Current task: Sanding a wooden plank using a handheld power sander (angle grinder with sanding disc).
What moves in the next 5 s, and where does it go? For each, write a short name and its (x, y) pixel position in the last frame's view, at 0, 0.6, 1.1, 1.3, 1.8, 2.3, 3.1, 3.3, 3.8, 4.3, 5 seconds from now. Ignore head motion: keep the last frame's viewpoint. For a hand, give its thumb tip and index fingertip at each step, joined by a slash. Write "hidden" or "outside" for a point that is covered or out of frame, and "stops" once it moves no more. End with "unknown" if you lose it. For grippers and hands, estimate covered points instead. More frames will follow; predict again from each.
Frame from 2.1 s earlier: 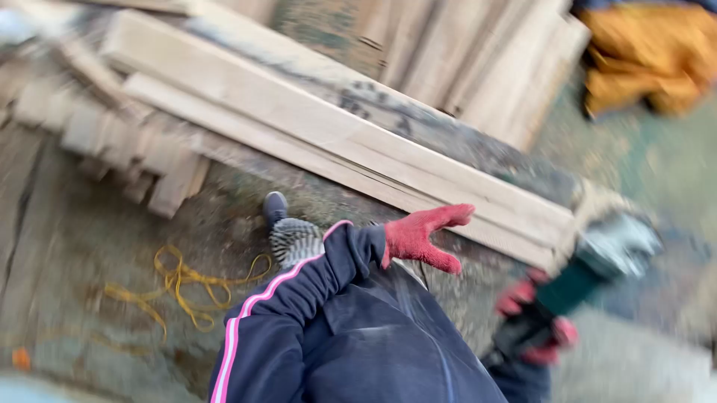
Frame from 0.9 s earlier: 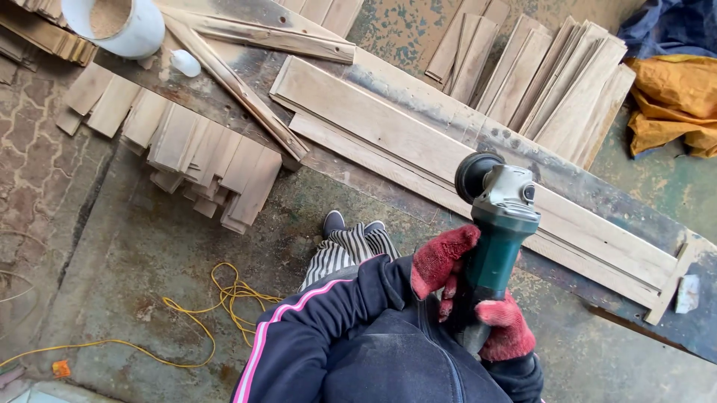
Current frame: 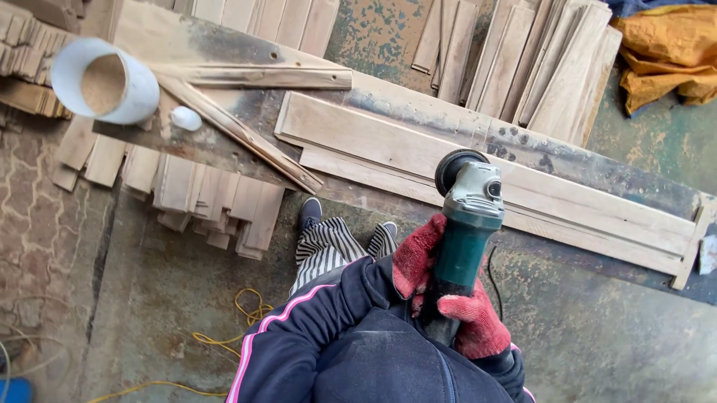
teal angle grinder with sanding disc: (465, 233) (442, 212) (460, 203) (461, 203) (435, 190) (373, 171) (385, 177) (432, 189) (398, 186) (426, 194) (436, 197)
left hand: (445, 218)/(476, 244) (463, 250)/(459, 229) (481, 235)/(465, 212) (482, 233)/(466, 213) (465, 216)/(445, 201) (398, 187)/(386, 179) (408, 194)/(398, 188) (449, 211)/(440, 199) (419, 211)/(407, 200) (444, 224)/(432, 210) (460, 208)/(449, 200)
right hand: (447, 306)/(431, 259) (417, 272)/(419, 253) (430, 256)/(451, 249) (434, 253)/(452, 247) (416, 247)/(434, 237) (358, 230)/(377, 216) (366, 236)/(387, 221) (406, 245)/(425, 237) (380, 244)/(400, 231) (399, 250)/(417, 247) (408, 248)/(425, 245)

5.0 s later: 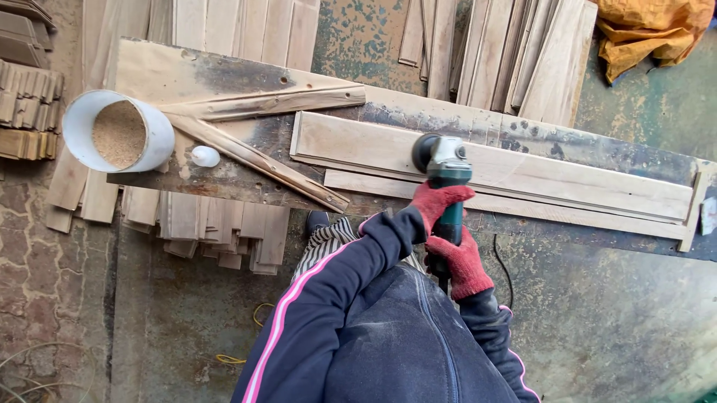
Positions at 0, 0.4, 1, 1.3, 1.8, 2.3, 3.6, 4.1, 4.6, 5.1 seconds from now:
teal angle grinder with sanding disc: (447, 184) (392, 176) (398, 167) (354, 176) (415, 165) (375, 169) (414, 170) (352, 179) (356, 175) (413, 174)
left hand: (473, 193)/(458, 185) (420, 185)/(407, 181) (423, 176)/(411, 171) (381, 177)/(370, 179) (435, 173)/(424, 167) (402, 173)/(392, 170) (441, 176)/(426, 171) (385, 181)/(373, 181) (383, 178)/(374, 177) (436, 181)/(424, 175)
right hand: (425, 238)/(440, 233) (382, 241)/(401, 224) (386, 233)/(404, 218) (353, 244)/(371, 220) (398, 226)/(415, 217) (368, 235)/(386, 219) (394, 233)/(411, 226) (346, 250)/(367, 228) (349, 245)/(369, 224) (395, 239)/(412, 227)

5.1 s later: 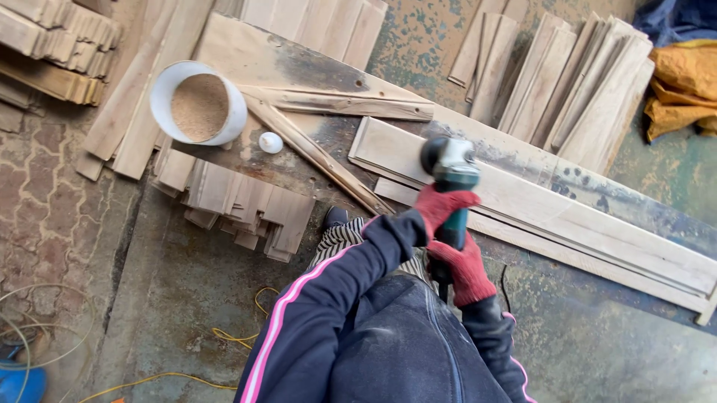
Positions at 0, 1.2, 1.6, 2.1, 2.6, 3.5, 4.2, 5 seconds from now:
teal angle grinder with sanding disc: (453, 187) (391, 174) (472, 202) (450, 197) (478, 207) (448, 187) (391, 177) (390, 179)
left hand: (475, 198)/(461, 190) (419, 177)/(405, 175) (496, 216)/(479, 204) (471, 209)/(457, 204) (502, 223)/(484, 213) (470, 199)/(456, 192) (420, 186)/(406, 183) (418, 183)/(402, 181)
right hand: (425, 246)/(441, 237) (377, 235)/(395, 225) (442, 256)/(456, 252) (427, 259)/(442, 250) (447, 260)/(461, 259) (421, 241)/(436, 237) (375, 241)/(394, 228) (378, 239)/(394, 230)

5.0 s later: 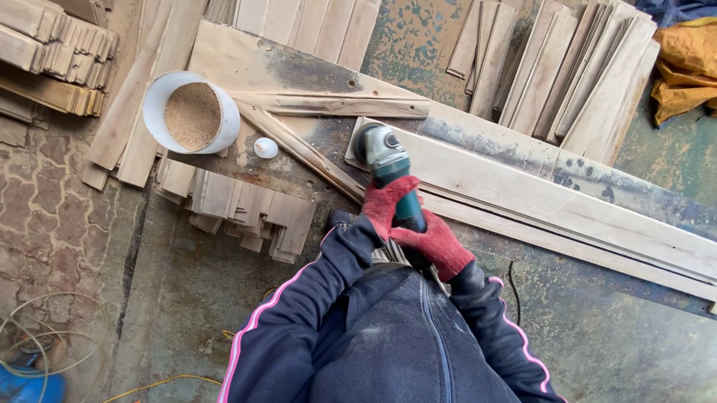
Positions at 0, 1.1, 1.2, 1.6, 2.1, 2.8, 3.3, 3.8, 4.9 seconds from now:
teal angle grinder with sanding disc: (391, 174) (486, 194) (468, 186) (407, 172) (409, 183) (561, 235) (488, 206) (494, 214) (452, 203)
left hand: (419, 176)/(404, 174) (505, 206)/(487, 194) (488, 198)/(471, 189) (430, 180)/(420, 178) (430, 190)/(416, 185) (576, 253)/(551, 234) (506, 219)/(491, 211) (508, 226)/(490, 216) (471, 208)/(458, 208)
right hand: (379, 234)/(396, 225) (456, 243)/(467, 239) (439, 238)/(452, 232) (387, 226)/(402, 217) (396, 237)/(411, 227) (536, 277)/(542, 276) (475, 260)/(485, 250) (471, 264)/(480, 258) (444, 262)/(455, 248)

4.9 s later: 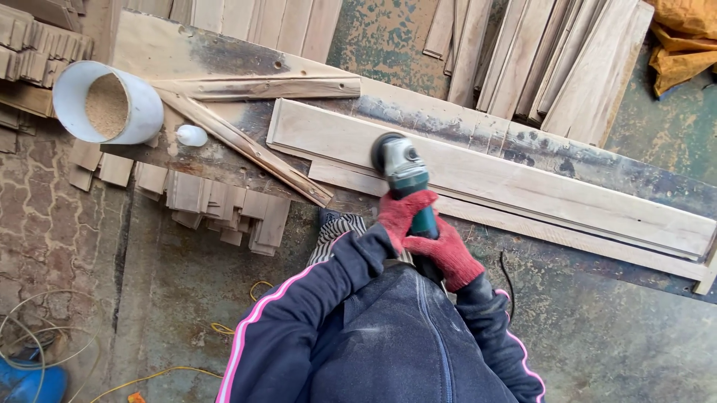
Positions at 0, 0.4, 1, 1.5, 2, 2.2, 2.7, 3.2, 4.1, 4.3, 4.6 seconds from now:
teal angle grinder with sanding disc: (408, 185) (454, 194) (423, 176) (506, 206) (454, 185) (499, 201) (438, 195) (446, 194) (438, 200) (494, 212) (499, 209)
left hand: (432, 189)/(423, 190) (473, 206)/(459, 198) (442, 180)/(431, 176) (515, 213)/(502, 201) (480, 202)/(465, 190) (516, 214)/(502, 201) (468, 205)/(449, 202) (470, 208)/(456, 203) (468, 215)/(450, 207) (509, 229)/(494, 214) (513, 222)/(497, 210)
right hand: (393, 245)/(409, 230) (426, 248)/(441, 242) (407, 233)/(422, 221) (479, 251)/(490, 250) (436, 240)/(449, 232) (470, 247)/(482, 246) (427, 251)/(440, 243) (424, 251)/(438, 240) (426, 259)/(439, 247) (466, 263)/(479, 260) (473, 258)/(486, 255)

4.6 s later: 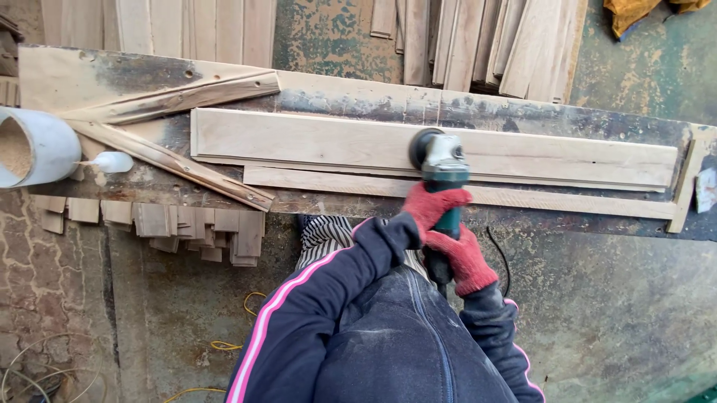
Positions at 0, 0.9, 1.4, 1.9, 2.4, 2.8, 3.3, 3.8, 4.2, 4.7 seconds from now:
teal angle grinder with sanding disc: (443, 182) (459, 167) (379, 159) (248, 170) (361, 165) (424, 177) (302, 167) (257, 176) (400, 175) (309, 176)
left hand: (461, 193)/(448, 184) (478, 174)/(464, 166) (407, 166)/(396, 159) (280, 169)/(278, 165) (385, 169)/(381, 162) (453, 190)/(437, 176) (333, 170)/(328, 166) (287, 173)/(284, 173) (424, 188)/(415, 178) (337, 183)/(331, 179)
right hand: (418, 237)/(433, 232) (438, 219)/(449, 222) (356, 224)/(372, 218) (235, 234)/(260, 216) (333, 225)/(351, 218) (386, 229)/(399, 231) (283, 228)/(304, 217) (242, 234)/(267, 214) (358, 222)/(376, 224) (300, 231)/(319, 215)

